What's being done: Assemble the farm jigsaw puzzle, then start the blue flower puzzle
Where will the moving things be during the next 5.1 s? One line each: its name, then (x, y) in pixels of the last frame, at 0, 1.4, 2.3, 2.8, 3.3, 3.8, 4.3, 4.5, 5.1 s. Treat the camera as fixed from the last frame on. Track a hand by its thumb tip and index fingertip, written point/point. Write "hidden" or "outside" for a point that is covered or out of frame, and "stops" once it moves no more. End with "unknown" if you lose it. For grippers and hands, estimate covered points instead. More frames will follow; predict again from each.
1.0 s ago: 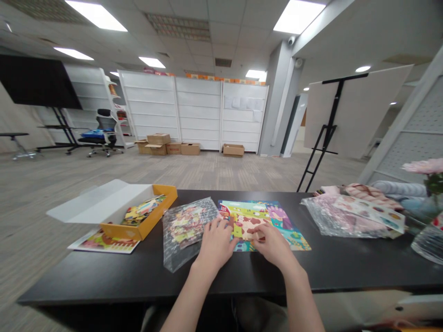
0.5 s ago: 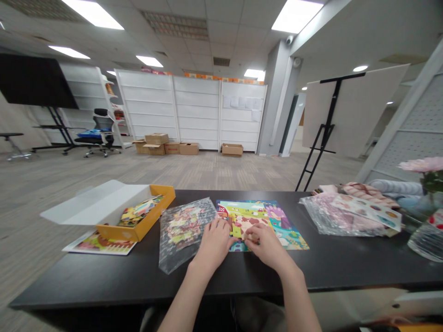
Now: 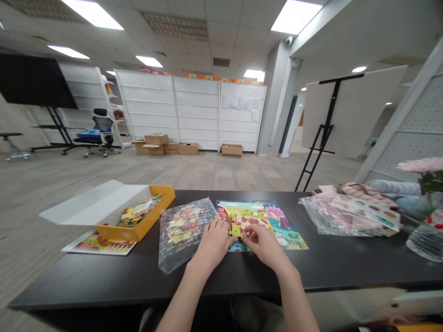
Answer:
clear plastic bag of puzzle pieces: (184, 231) (196, 230) (193, 228) (190, 226) (191, 226) (195, 228) stops
yellow and pink puzzle chunk: hidden hidden hidden (236, 226) (236, 228) (226, 232) (198, 242) (188, 235) hidden
left hand: (235, 237)/(230, 233) (182, 219)/(185, 218) (185, 223)/(191, 215) (200, 231)/(206, 226) (199, 229)/(204, 227) (194, 219)/(195, 217) (189, 219)/(186, 214) (185, 221)/(181, 217) (189, 222)/(193, 218)
right hand: (246, 238)/(244, 238) (219, 237)/(219, 238) (206, 232)/(197, 230) (238, 230)/(245, 227) (241, 230)/(244, 233) (231, 233)/(235, 231) (204, 235)/(206, 234) (190, 229)/(192, 229) (208, 232)/(205, 231)

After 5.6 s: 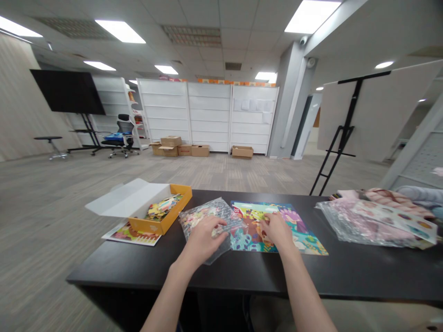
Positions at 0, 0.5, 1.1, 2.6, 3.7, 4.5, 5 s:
yellow-green puzzle chunk: (260, 221) (260, 227) (226, 237) hidden hidden hidden hidden
left hand: (224, 232)/(225, 227) (212, 227)/(213, 226) (211, 215)/(211, 214) (268, 247)/(270, 238) (268, 245)/(267, 237) (215, 216)/(219, 212) (222, 225)/(226, 218)
right hand: (265, 220)/(264, 219) (266, 223)/(264, 225) (233, 238)/(234, 239) (288, 232)/(287, 233) (283, 227)/(281, 222) (223, 232)/(226, 215) (264, 226)/(262, 228)

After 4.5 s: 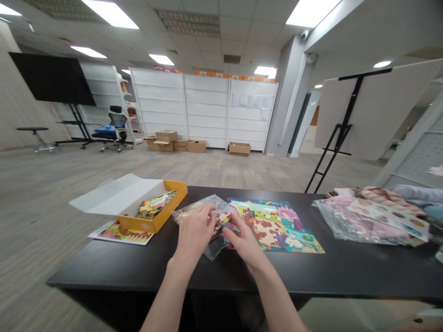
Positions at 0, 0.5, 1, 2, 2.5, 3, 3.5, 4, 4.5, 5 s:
cow-pattern puzzle chunk: (266, 231) (262, 231) (261, 232) (261, 233) (257, 232) (257, 232) (256, 232) (243, 235) (216, 229) hidden
left hand: (212, 215)/(215, 210) (219, 223)/(223, 217) (257, 249)/(259, 244) (262, 250)/(259, 244) (261, 250)/(258, 243) (259, 247)/(257, 246) (258, 249)/(259, 249) (211, 227)/(214, 226) (210, 216)/(212, 215) (218, 232)/(222, 231)
right hand: (220, 231)/(223, 213) (262, 225)/(260, 227) (271, 233)/(268, 234) (268, 232)/(268, 239) (263, 235)/(260, 239) (261, 236)/(259, 242) (261, 237)/(258, 239) (250, 234)/(247, 236) (214, 241)/(213, 216) (266, 233)/(269, 225)

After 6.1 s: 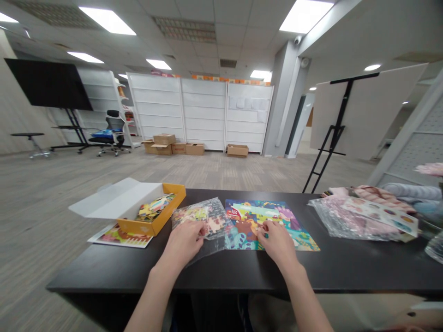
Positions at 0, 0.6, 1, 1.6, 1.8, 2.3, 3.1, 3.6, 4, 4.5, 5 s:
clear plastic bag of puzzle pieces: (203, 224) (201, 229) (192, 228) (192, 228) (192, 228) (192, 228) (192, 228) (196, 228) (202, 230) stops
brown and cream puzzle chunk: hidden hidden hidden hidden hidden hidden (271, 235) (278, 236) (259, 239) (215, 232) hidden
puzzle chunk with red label: (233, 214) (233, 227) (234, 228) stops
left hand: (197, 238)/(202, 237) (188, 239)/(196, 238) (215, 247)/(224, 236) (228, 247)/(232, 239) (228, 247)/(230, 239) (225, 249)/(227, 241) (226, 250)/(227, 242) (205, 246)/(209, 235) (202, 226)/(204, 226) (209, 222)/(210, 220) (207, 226)/(215, 223)
right hand: (264, 230)/(263, 231) (270, 234)/(267, 224) (270, 236)/(264, 224) (268, 241)/(263, 227) (268, 240)/(264, 227) (270, 238)/(269, 231) (270, 241)/(268, 228) (273, 237)/(274, 232) (254, 237)/(254, 234) (213, 240)/(212, 226) (247, 231)/(246, 231)

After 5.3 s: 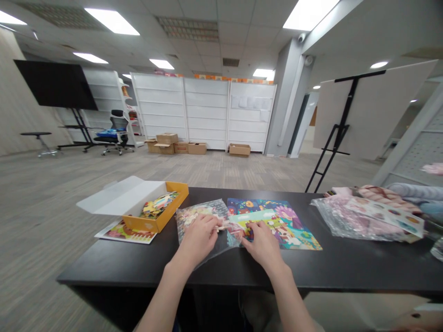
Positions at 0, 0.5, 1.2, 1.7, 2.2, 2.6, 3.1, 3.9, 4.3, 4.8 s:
assembled farm jigsaw puzzle: (255, 219) (259, 226) (262, 226) (262, 227) (262, 227) (263, 226) (265, 227) stops
puzzle chunk with red label: (239, 231) (242, 231) (246, 228) (214, 229) hidden hidden hidden hidden hidden hidden
left hand: (213, 230)/(222, 228) (207, 228)/(214, 230) (207, 225)/(210, 224) (210, 216)/(211, 215) (206, 220)/(213, 216) (221, 237)/(231, 233) (206, 231)/(211, 233) (210, 232)/(215, 235) (219, 242)/(222, 227) (203, 229)/(207, 228)
right hand: (241, 234)/(246, 229) (247, 237)/(252, 229) (256, 229)/(254, 228) (218, 249)/(215, 232) (221, 242)/(215, 236) (247, 224)/(244, 223) (239, 230)/(238, 222) (241, 236)/(239, 227) (243, 224)/(242, 215) (244, 227)/(245, 231)

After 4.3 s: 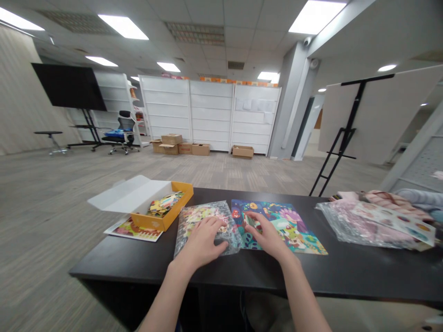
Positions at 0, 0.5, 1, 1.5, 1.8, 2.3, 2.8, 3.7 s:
clear plastic bag of puzzle pieces: (207, 228) (209, 230) (212, 230) (212, 230) (216, 231) (215, 231) (216, 232) (211, 229)
pale green puzzle chunk: (251, 221) (251, 226) (222, 233) (225, 223) hidden hidden hidden hidden
pale blue and green puzzle chunk: hidden hidden (260, 228) (260, 228) (261, 228) (258, 228) (259, 240) (221, 227)
left hand: (223, 242)/(227, 228) (208, 229)/(212, 228) (217, 218)/(219, 217) (217, 220)/(220, 219) (216, 220)/(221, 219) (218, 223)/(222, 222) (214, 219)/(211, 223) (216, 218)/(215, 222)
right hand: (248, 226)/(246, 216) (249, 228)/(250, 233) (226, 239)/(223, 232) (225, 240)/(217, 237) (260, 224)/(259, 220) (258, 231)/(255, 220) (261, 232)/(263, 238) (215, 234)/(211, 218)

